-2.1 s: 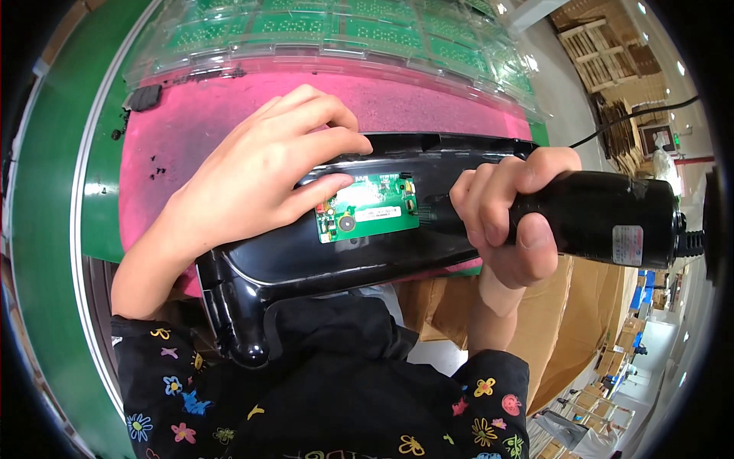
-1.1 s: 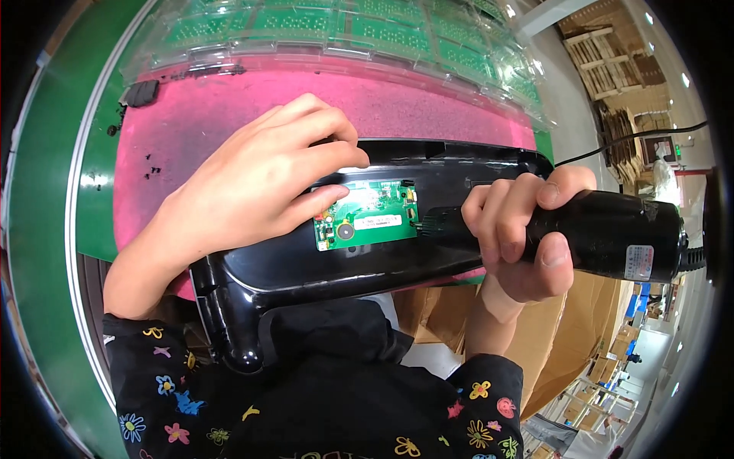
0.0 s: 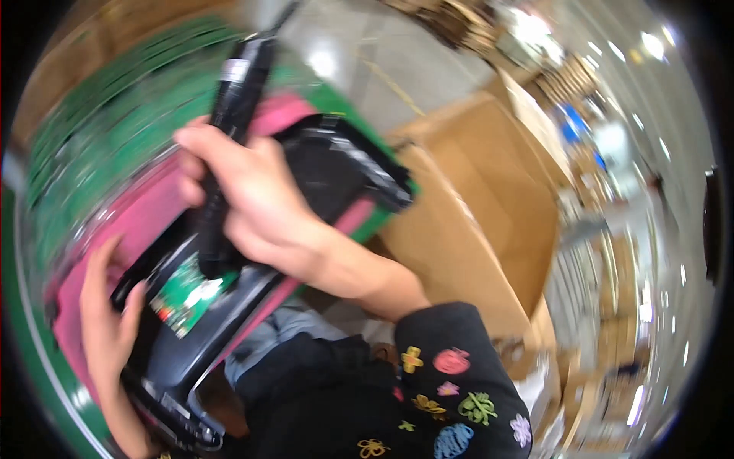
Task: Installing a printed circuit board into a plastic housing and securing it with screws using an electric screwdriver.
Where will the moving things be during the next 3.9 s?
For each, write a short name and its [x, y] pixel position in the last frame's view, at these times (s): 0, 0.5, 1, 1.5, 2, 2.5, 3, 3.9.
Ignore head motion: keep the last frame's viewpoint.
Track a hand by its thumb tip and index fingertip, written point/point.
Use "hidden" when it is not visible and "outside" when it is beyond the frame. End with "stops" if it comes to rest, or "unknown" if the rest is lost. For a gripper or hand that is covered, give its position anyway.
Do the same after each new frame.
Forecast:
black electric screwdriver: [227, 149] [231, 123] stops
black plastic housing with green circuit board: [235, 262] [241, 224] [217, 261] hidden hidden hidden hidden hidden
empty open-top cardboard box: [482, 207] [482, 207] [468, 203] [470, 181] [474, 192] [477, 200] [469, 206] [557, 232]
left hand: [136, 290]/[118, 240] [120, 284]/[113, 260] [121, 307]/[111, 298] unknown
right hand: [182, 146]/[185, 148] [427, 186]/[443, 161] [441, 196]/[464, 191] [443, 194]/[465, 191] [438, 196]/[462, 193] [537, 234]/[559, 231] [530, 291]/[526, 285] [555, 357]/[566, 349]

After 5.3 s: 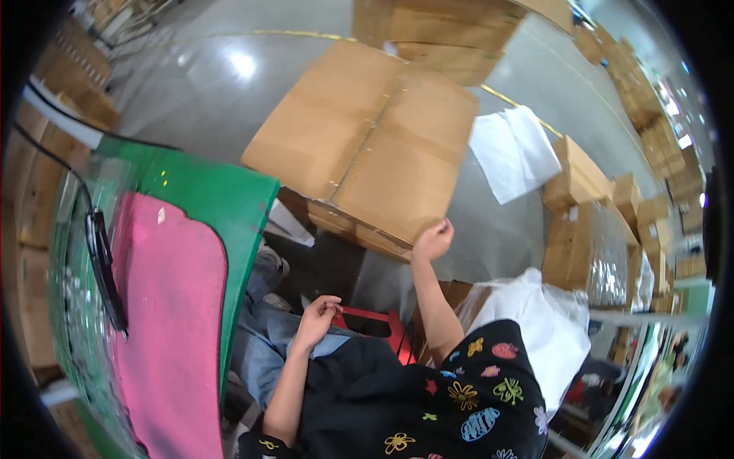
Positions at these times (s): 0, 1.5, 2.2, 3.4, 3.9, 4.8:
taped cardboard carton of black housings: [367, 143] [399, 156] [368, 201] stops
small black cutter blade: [140, 452] [140, 452] hidden [387, 264] [422, 244] [416, 271]
left hand: [333, 307]/[340, 300] [367, 251]/[343, 234] [141, 449]/[132, 447] [373, 295]/[365, 295] [357, 276]/[355, 266] [365, 281]/[362, 257]
right hand: [441, 218]/[447, 220] [507, 177]/[509, 169] [451, 167]/[452, 157] [387, 262]/[361, 265] [415, 245]/[416, 248] [406, 271]/[410, 276]

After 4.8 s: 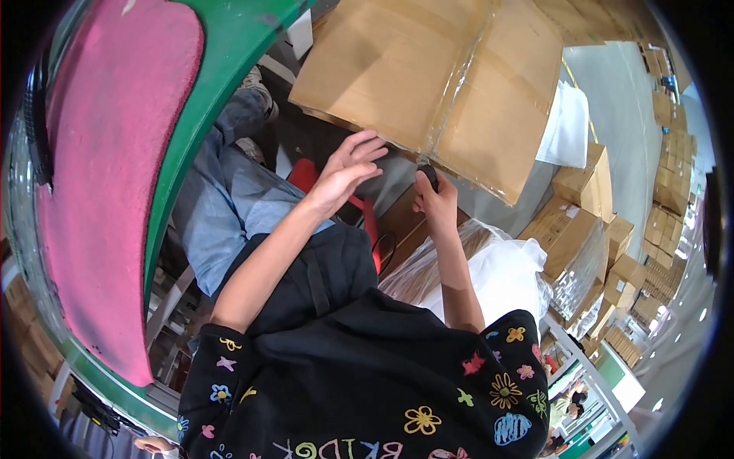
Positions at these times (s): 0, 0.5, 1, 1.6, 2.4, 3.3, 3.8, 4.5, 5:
taped cardboard carton of black housings: [430, 86] [430, 86] [430, 86] [430, 86] [430, 86] [430, 86] [430, 86] [419, 56] [431, 46]
small black cutter blade: [428, 177] [428, 176] [450, 167] [453, 172] outside [458, 109] [477, 109] [496, 113] [484, 35]
left hand: [372, 165]/[377, 133] [369, 164]/[384, 137] [375, 164]/[389, 148] [419, 137]/[431, 141] [406, 130]/[398, 116] [407, 116]/[401, 111] [399, 95]/[392, 106] [394, 97]/[386, 110] [440, 128]/[437, 125]
right hand: [419, 172]/[418, 179] [418, 171]/[416, 175] [439, 161]/[435, 170] [451, 167]/[453, 173] outside [458, 114]/[466, 112] [470, 120]/[474, 102] [493, 123]/[500, 101] [486, 54]/[489, 42]

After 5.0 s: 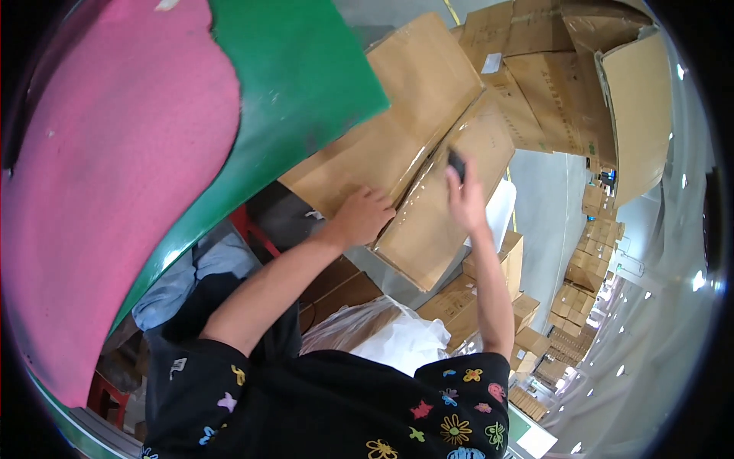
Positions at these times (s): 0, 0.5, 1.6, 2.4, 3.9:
taped cardboard carton of black housings: [407, 155] [400, 166] [435, 162] [394, 149] [416, 149]
small black cutter blade: [456, 163] [501, 92] [488, 172] [490, 190] [453, 249]
left hand: [385, 221]/[383, 217] [379, 234]/[410, 222] [384, 232]/[395, 225] [383, 243]/[374, 237] [395, 249]/[385, 244]
right hand: [448, 170]/[455, 158] [503, 94]/[502, 85] [496, 181]/[498, 174] [490, 191]/[493, 192] [449, 245]/[456, 251]

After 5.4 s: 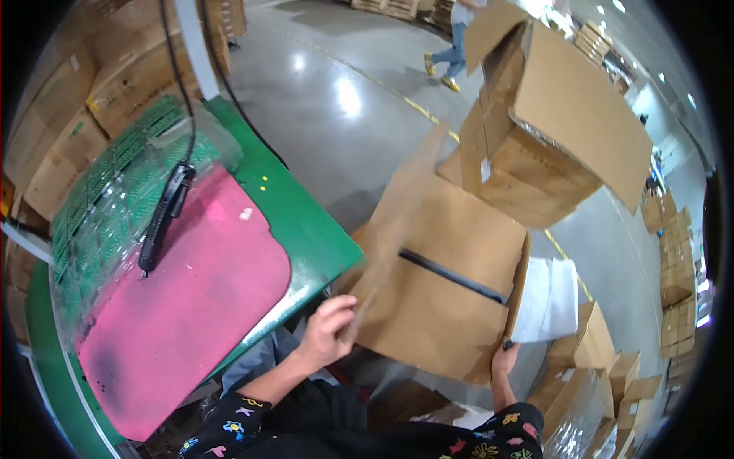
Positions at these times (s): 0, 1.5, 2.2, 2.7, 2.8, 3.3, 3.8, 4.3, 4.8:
taped cardboard carton of black housings: [436, 270] [462, 288] [446, 252] [452, 266] [458, 268] [469, 293] [455, 289] [443, 287] [433, 276]
small black cutter blade: [508, 344] [516, 358] [487, 307] [488, 271] [505, 269] [464, 374] [417, 400] [378, 387] [403, 385]
left hand: [359, 323]/[354, 313] [430, 271]/[447, 268] [341, 285]/[347, 298] [285, 311]/[290, 318] [287, 310]/[292, 316] [328, 359]/[332, 326] [342, 323]/[326, 293] [364, 289]/[380, 280] [365, 350]/[370, 347]
right hand: [505, 340]/[511, 344] [510, 354]/[514, 359] [482, 304]/[496, 295] [489, 279]/[493, 275] [504, 282]/[506, 282] [457, 372]/[459, 367] [418, 389]/[424, 380] [386, 374]/[397, 362] [409, 376]/[422, 364]

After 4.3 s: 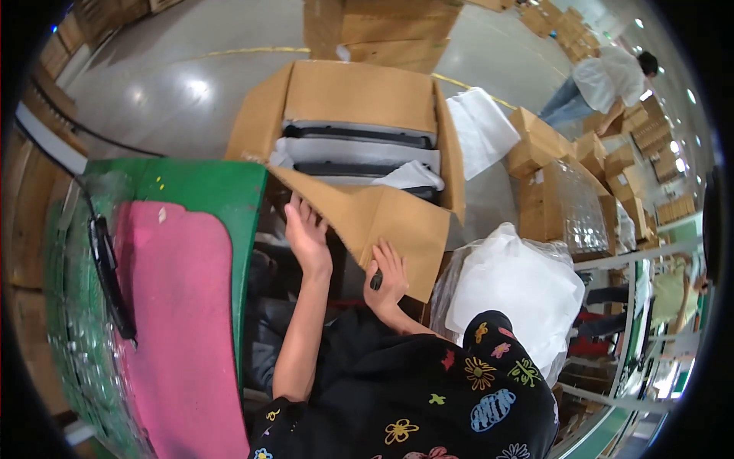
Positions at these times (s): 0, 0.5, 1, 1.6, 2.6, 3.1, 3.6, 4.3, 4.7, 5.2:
taped cardboard carton of black housings: [358, 155] [350, 159] [351, 158] [345, 157] [311, 300] [311, 300] [311, 300] hidden hidden hidden
small black cutter blade: [376, 279] [399, 266] [356, 209] [344, 231] outside outside stops
red plastic stool: [344, 305] [344, 305] [344, 305] [344, 305] [344, 305] [344, 305] [353, 402] [376, 336] [358, 266] [348, 245]
left hand: [293, 202]/[303, 188] [341, 259]/[344, 254] [340, 261]/[342, 267] [282, 260]/[285, 255] outside outside [367, 402]/[369, 399] [382, 371]/[385, 375] [392, 310]/[391, 314] [411, 285]/[406, 284]
right hand: [373, 263]/[373, 247] [397, 256]/[399, 237] [367, 207]/[360, 193] [353, 231]/[351, 222] [241, 362]/[208, 333] [195, 386]/[178, 396] [205, 397]/[194, 400] [314, 353]/[310, 346] [331, 286]/[317, 282] [349, 297]/[323, 284]

